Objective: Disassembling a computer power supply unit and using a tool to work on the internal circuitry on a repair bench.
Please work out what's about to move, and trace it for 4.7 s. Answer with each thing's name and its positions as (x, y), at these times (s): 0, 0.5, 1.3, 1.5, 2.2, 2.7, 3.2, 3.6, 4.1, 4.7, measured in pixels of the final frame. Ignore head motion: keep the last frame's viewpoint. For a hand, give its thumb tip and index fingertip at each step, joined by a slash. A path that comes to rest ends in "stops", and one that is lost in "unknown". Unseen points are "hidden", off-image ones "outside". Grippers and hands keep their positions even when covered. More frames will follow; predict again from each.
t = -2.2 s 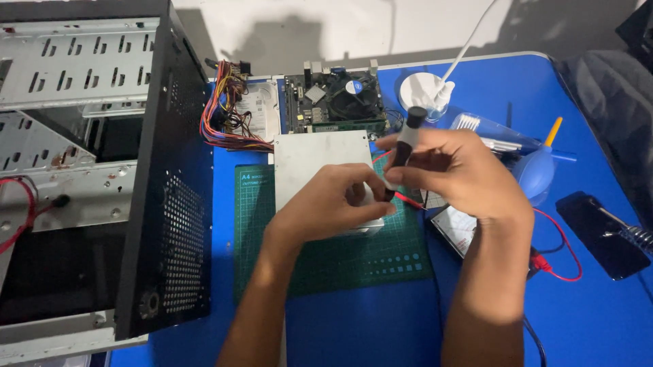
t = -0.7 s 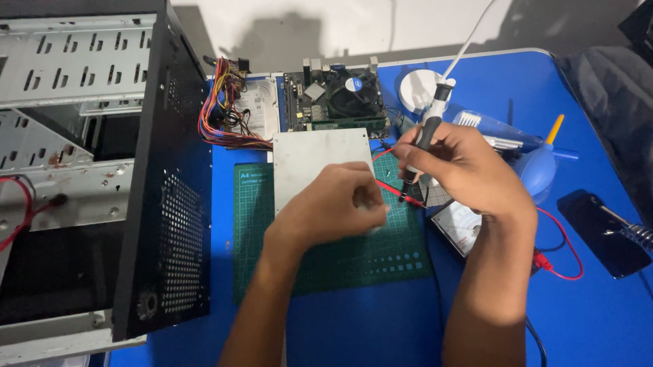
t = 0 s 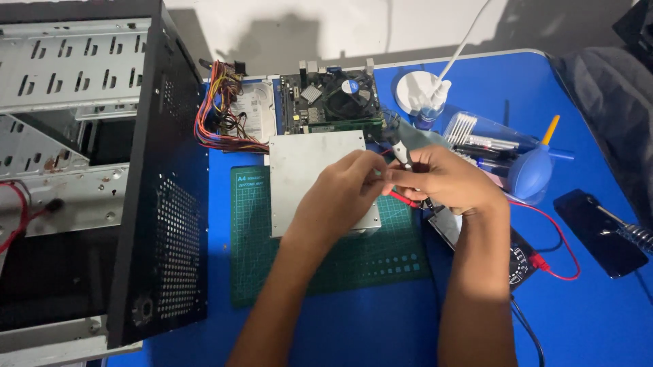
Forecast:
black and silver screwdriver: (403, 158) (419, 148) (396, 151) hidden hidden hidden hidden hidden (402, 164) (402, 164)
grey metal power supply cover: (316, 173) (316, 173) (325, 181) (325, 181) (322, 184) (324, 182) (330, 182) (324, 182) (329, 179) (329, 179)
power supply base with circuit board: hidden hidden (332, 234) (332, 234) (330, 237) (329, 238) (331, 237) (330, 237) (314, 239) (312, 240)
left hand: (380, 182)/(383, 172) (380, 184)/(388, 172) (323, 157)/(297, 132) (288, 146)/(278, 130) (270, 158)/(274, 144) (275, 155)/(279, 144) (280, 154)/(283, 148) (279, 155)/(278, 144) (279, 158)/(278, 145) (283, 162)/(280, 147)
right hand: (383, 180)/(397, 194) (397, 152)/(399, 162) (390, 159)/(408, 150) (376, 132)/(382, 129) (344, 140)/(356, 164) (347, 143)/(358, 171) (361, 136)/(366, 174) (320, 163)/(385, 125) (271, 197)/(352, 130) (278, 191)/(351, 134)

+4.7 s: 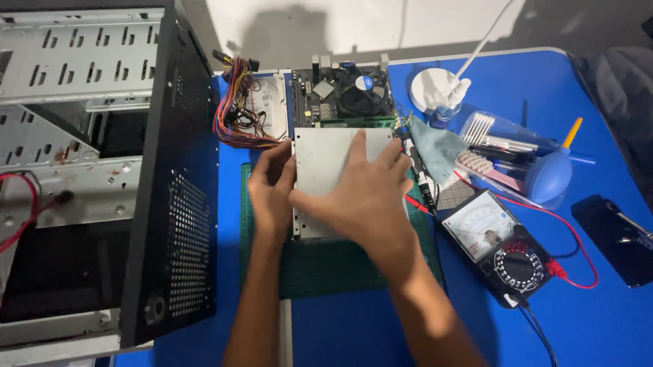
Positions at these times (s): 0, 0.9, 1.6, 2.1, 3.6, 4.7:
grey metal power supply cover: (345, 180) (409, 152) (452, 134) (447, 131) (371, 104) (309, 101)
power supply base with circuit board: (321, 240) (339, 197) (343, 194) (345, 194) (330, 240) (335, 238)
multicolored power cable bundle: (232, 114) (232, 114) (232, 114) (232, 114) (228, 132) (225, 130)
left hand: (293, 160)/(290, 144) (298, 157)/(289, 141) (305, 168)/(291, 141) (305, 182)/(293, 138) (266, 153)/(270, 157) (258, 162)/(253, 144)
right hand: (288, 190)/(363, 133) (441, 133)/(405, 122) (515, 109)/(482, 110) (505, 113)/(459, 104) (404, 130)/(388, 135) (338, 114)/(332, 108)

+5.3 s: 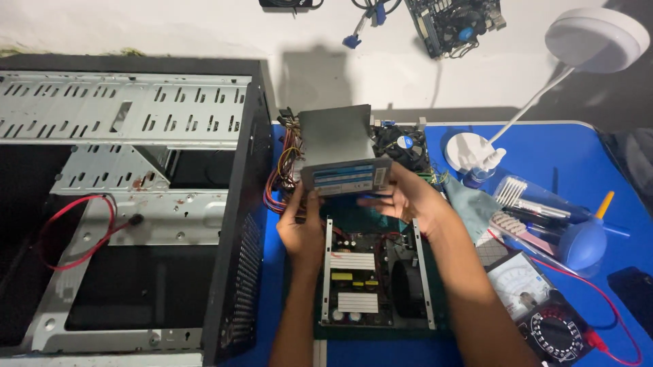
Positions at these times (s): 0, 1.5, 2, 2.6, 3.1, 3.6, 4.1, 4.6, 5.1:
grey metal power supply cover: (340, 151) (342, 146) (342, 146) (340, 146) (336, 143) (343, 138) stops
left hand: (315, 194)/(302, 182) (309, 204)/(304, 203) (306, 207)/(305, 202) (308, 203)/(293, 203) (312, 203)/(309, 208) (309, 210)/(306, 213) (313, 199)/(288, 204) (345, 228)/(290, 198) (374, 235)/(362, 214)
right hand: (380, 153)/(364, 178) (383, 193)/(380, 203) (387, 200)/(383, 210) (373, 178)/(377, 151) (364, 180)/(367, 170) (367, 177)/(372, 170) (361, 174)/(367, 166) (382, 213)/(394, 198) (390, 209)/(390, 209)

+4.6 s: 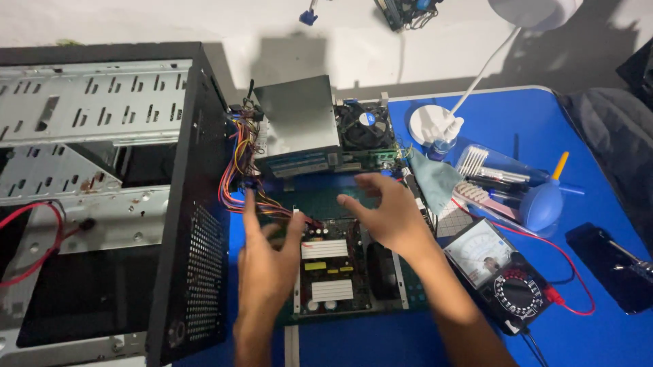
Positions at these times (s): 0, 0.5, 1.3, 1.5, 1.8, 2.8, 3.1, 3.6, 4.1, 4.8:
pink cleaning brush: (483, 199) (483, 199) (483, 199) (483, 199) (472, 195) (466, 197) (465, 198) (486, 177) (396, 201) (353, 202)
left hand: (300, 218)/(244, 192) (331, 223)/(317, 202) (413, 228)/(401, 199) (436, 225)/(428, 203) (443, 239)/(436, 218) (449, 244)/(436, 225) (450, 243)/(436, 227) (455, 238)/(441, 213) (412, 219)/(374, 172) (335, 213)/(329, 182)
right hand: (340, 199)/(355, 182) (349, 194)/(350, 194) (408, 192)/(406, 192) (435, 191)/(434, 187) (463, 193)/(471, 181) (474, 196)/(477, 192) (481, 197)/(478, 194) (499, 183)/(501, 183) (409, 200)/(408, 196) (364, 199)/(350, 182)

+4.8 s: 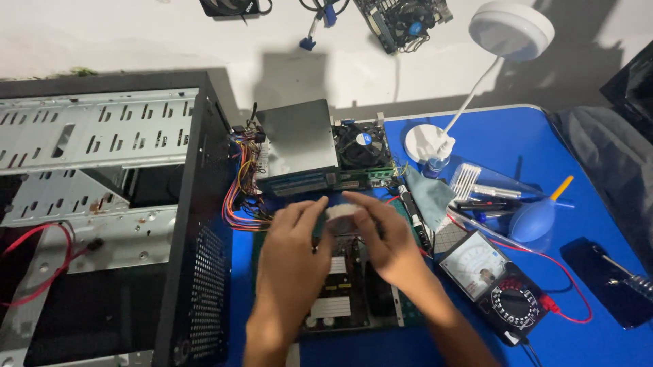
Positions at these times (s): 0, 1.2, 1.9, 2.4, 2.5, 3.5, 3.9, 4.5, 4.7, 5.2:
pink cleaning brush: (349, 216) (314, 264) (313, 259) (312, 254) (320, 234) (340, 218) (355, 210) (348, 215) (350, 214) (349, 231)
left hand: (332, 227)/(326, 197) (284, 249)/(307, 251) (285, 240)/(302, 236) (281, 235)/(295, 244) (271, 230)/(287, 246) (291, 217)/(305, 233) (288, 222)/(308, 234) stops
right hand: (359, 214)/(346, 197) (318, 249)/(324, 238) (319, 241)/(325, 231) (319, 238)/(329, 230) (332, 220)/(340, 214) (357, 206)/(350, 200) (378, 200)/(370, 197) (359, 204)/(366, 205) (361, 205)/(368, 207) (367, 226)/(368, 214)

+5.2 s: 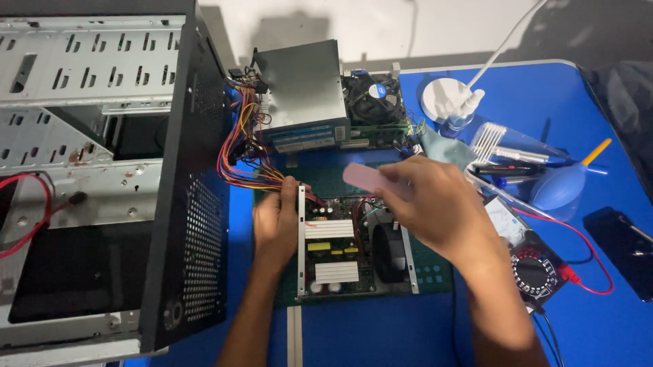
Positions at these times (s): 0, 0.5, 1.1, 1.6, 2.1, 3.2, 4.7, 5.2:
pink cleaning brush: (375, 181) (365, 217) (377, 197) (333, 278) (387, 265) (342, 278) (358, 196) (352, 193)
right hand: (381, 185)/(381, 173) (355, 238)/(366, 209) (379, 200)/(384, 202) (329, 280)/(337, 277) (383, 269)/(388, 271) (339, 284)/(346, 276) (373, 186)/(373, 190) (354, 181)/(357, 158)

